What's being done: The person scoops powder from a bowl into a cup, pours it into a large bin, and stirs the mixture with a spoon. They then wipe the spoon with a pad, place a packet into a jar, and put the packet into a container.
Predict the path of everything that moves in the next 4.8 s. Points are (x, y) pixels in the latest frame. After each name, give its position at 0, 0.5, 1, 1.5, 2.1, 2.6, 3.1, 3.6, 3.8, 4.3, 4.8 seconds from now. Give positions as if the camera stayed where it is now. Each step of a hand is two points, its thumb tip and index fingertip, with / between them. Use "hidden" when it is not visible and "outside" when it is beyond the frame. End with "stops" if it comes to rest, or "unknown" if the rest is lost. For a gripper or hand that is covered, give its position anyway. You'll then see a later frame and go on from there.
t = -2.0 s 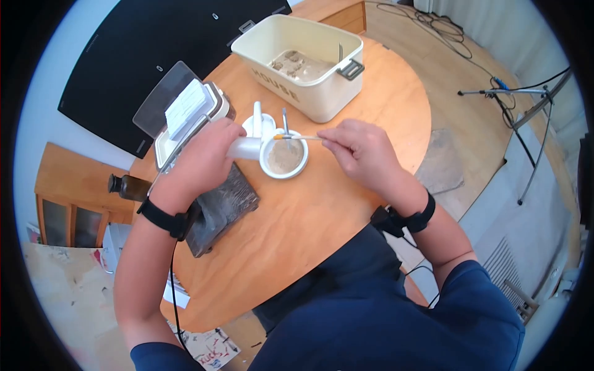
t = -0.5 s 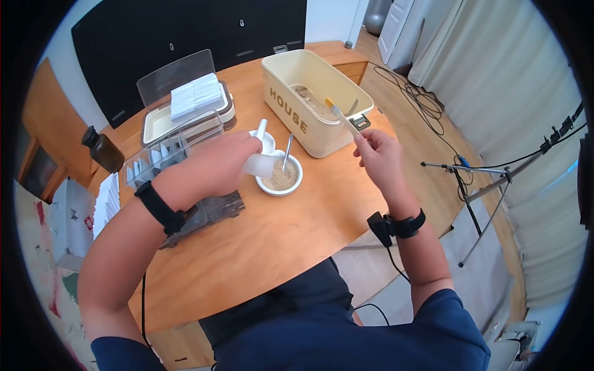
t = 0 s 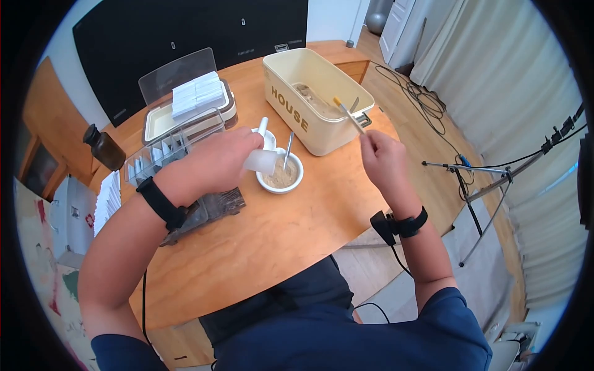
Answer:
small translucent plastic cup: (262, 161) (258, 162) (258, 161) (269, 162) (261, 156) (255, 141) (261, 145) (263, 145) (265, 141) (263, 147) (263, 150)
small wooden-handled brush: (351, 117) (343, 120) (351, 131) (324, 90) (325, 73) (301, 140) (291, 145) (284, 148) (285, 147) (293, 150) (293, 151)
left hand: (239, 166)/(255, 150) (240, 166)/(254, 150) (238, 166)/(252, 150) (248, 164)/(264, 149) (240, 164)/(256, 145) (246, 151)/(257, 124) (251, 157)/(263, 131) (250, 151)/(267, 130) (249, 150)/(267, 129) (249, 156)/(264, 134) (251, 159)/(254, 138)
right hand: (365, 134)/(367, 137) (358, 144)/(359, 130) (363, 156)/(364, 147) (341, 79)/(339, 83) (346, 73)/(344, 76) (342, 138)/(336, 131) (301, 153)/(298, 149) (304, 159)/(294, 152) (309, 159)/(301, 152) (318, 150)/(310, 151) (316, 153)/(309, 155)

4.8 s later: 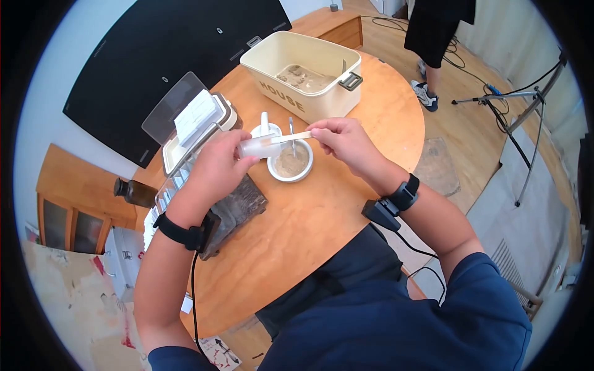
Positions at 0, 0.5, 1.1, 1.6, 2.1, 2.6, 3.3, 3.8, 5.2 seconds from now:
small translucent plastic cup: (259, 147) (260, 150) (261, 148) (244, 151) (246, 151) (205, 161) (154, 250) (162, 248) (142, 190)
small wooden-handled brush: (289, 137) (286, 139) (281, 147) (304, 143) (325, 143) (319, 86) (246, 178) (232, 191) (235, 194)
left hand: (250, 161)/(247, 139) (249, 164)/(249, 140) (252, 159)/(248, 145) (240, 153)/(237, 138) (240, 162)/(237, 142) (204, 178)/(199, 158) (166, 246)/(148, 235) (174, 250)/(158, 237) (166, 241)/(173, 246)
right hand: (312, 131)/(308, 135) (308, 131)/(303, 134) (299, 135)/(295, 139) (327, 133)/(324, 137) (347, 137)/(344, 140) (343, 98)/(343, 93) (265, 183)/(267, 182) (245, 199)/(250, 193) (143, 191)/(138, 176)

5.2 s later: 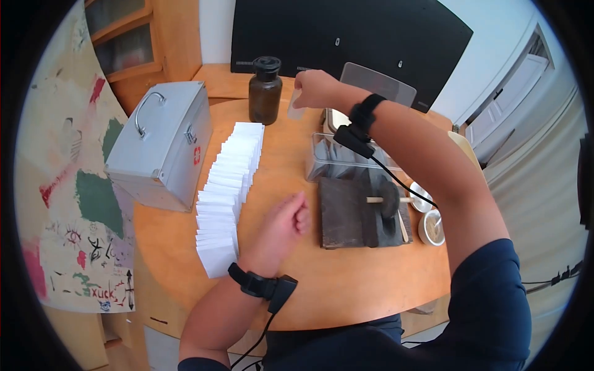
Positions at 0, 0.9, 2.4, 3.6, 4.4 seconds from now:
brown glass bottle: (265, 96) (265, 96) (279, 55) (396, 279) (386, 271)
dark glass bottle stopper: (266, 64) (266, 64) outside (398, 264) (437, 251)
left hand: (297, 191)/(302, 204) (293, 190)/(298, 203) (289, 21)/(270, 0) (399, 283)/(423, 244) (396, 292)/(394, 262)
right hand: (297, 108)/(300, 88) (436, 161)/(431, 160) (412, 267)/(415, 268) (433, 260)/(435, 258) (436, 264)/(445, 234)

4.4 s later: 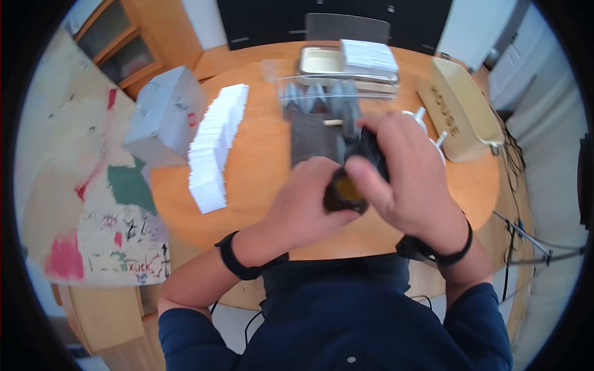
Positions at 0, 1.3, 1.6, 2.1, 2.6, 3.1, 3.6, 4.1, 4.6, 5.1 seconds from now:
dark glass bottle stopper: (369, 153) (392, 140) (397, 134) (380, 139) stops
clear plastic bin of foil packets: (334, 97) (334, 97) (334, 97) (334, 97) (334, 97) (334, 97) (334, 97) (337, 98) (343, 100) (347, 97)
left hand: (351, 213)/(341, 177) (304, 143)/(301, 133) (304, 146)/(301, 134) (307, 147)/(303, 135) (329, 151)/(327, 137) (290, 134)/(293, 122) (291, 179)/(286, 155) (276, 94)/(275, 97) (289, 91)/(295, 92) (295, 67)/(299, 75)
right hand: (357, 163)/(368, 128) (385, 148)/(394, 129) (389, 144)/(398, 126) (378, 147)/(386, 129) (366, 149)/(367, 142) (392, 167)/(392, 164) (400, 175)/(407, 165) (409, 96)/(410, 98) (405, 94)/(406, 93) (401, 78)/(397, 83)

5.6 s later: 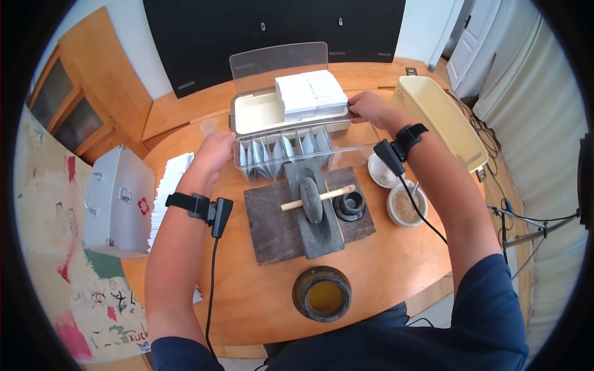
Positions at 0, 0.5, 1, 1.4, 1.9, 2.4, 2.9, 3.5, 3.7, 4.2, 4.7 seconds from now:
brown glass bottle: (322, 294) (322, 294) (322, 294) (322, 294) (322, 294) (334, 285) (343, 267) stops
dark wooden board with stone wheel grinder: (309, 216) (309, 216) (309, 216) (311, 214) (313, 204) stops
left hand: (234, 133)/(243, 142) (237, 145)/(249, 153) (232, 190)/(233, 191) (255, 237)/(259, 229) (252, 229)/(251, 214) (320, 305)/(312, 270) (282, 276)/(271, 251) (172, 225)/(191, 236) (180, 218)/(197, 233) (195, 217)/(214, 239) (185, 219)/(205, 240)
right hand: (349, 104)/(345, 113) (362, 118)/(368, 133) (387, 162)/(391, 164) (363, 240)/(371, 223) (369, 232)/(379, 222) (348, 299)/(346, 262) (374, 272)/(378, 246) (390, 264)/(390, 260) (390, 265)/(391, 261) (409, 241)/(421, 229) (381, 187)/(405, 161)

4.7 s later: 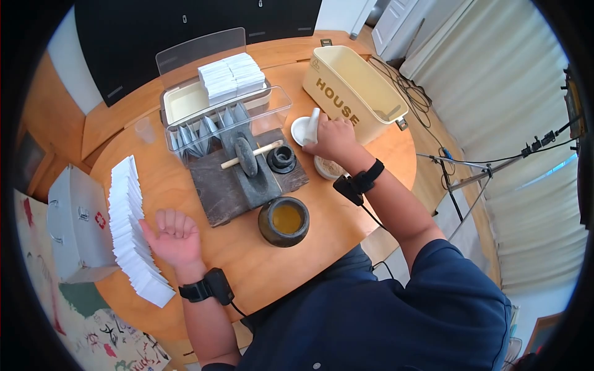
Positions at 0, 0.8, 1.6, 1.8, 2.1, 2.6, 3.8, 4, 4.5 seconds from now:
white bowl of powder with spoon: (329, 167) (334, 159) stops
left hand: (139, 218)/(162, 232) (142, 215)/(163, 230) (143, 215)/(168, 227) (150, 206)/(169, 218) (165, 201)/(171, 210) (163, 207)/(169, 214) (164, 208)/(171, 220) stops
right hand: (307, 149)/(325, 122) (328, 180)/(357, 143) (319, 202)/(320, 204) (318, 200)/(319, 203) unknown

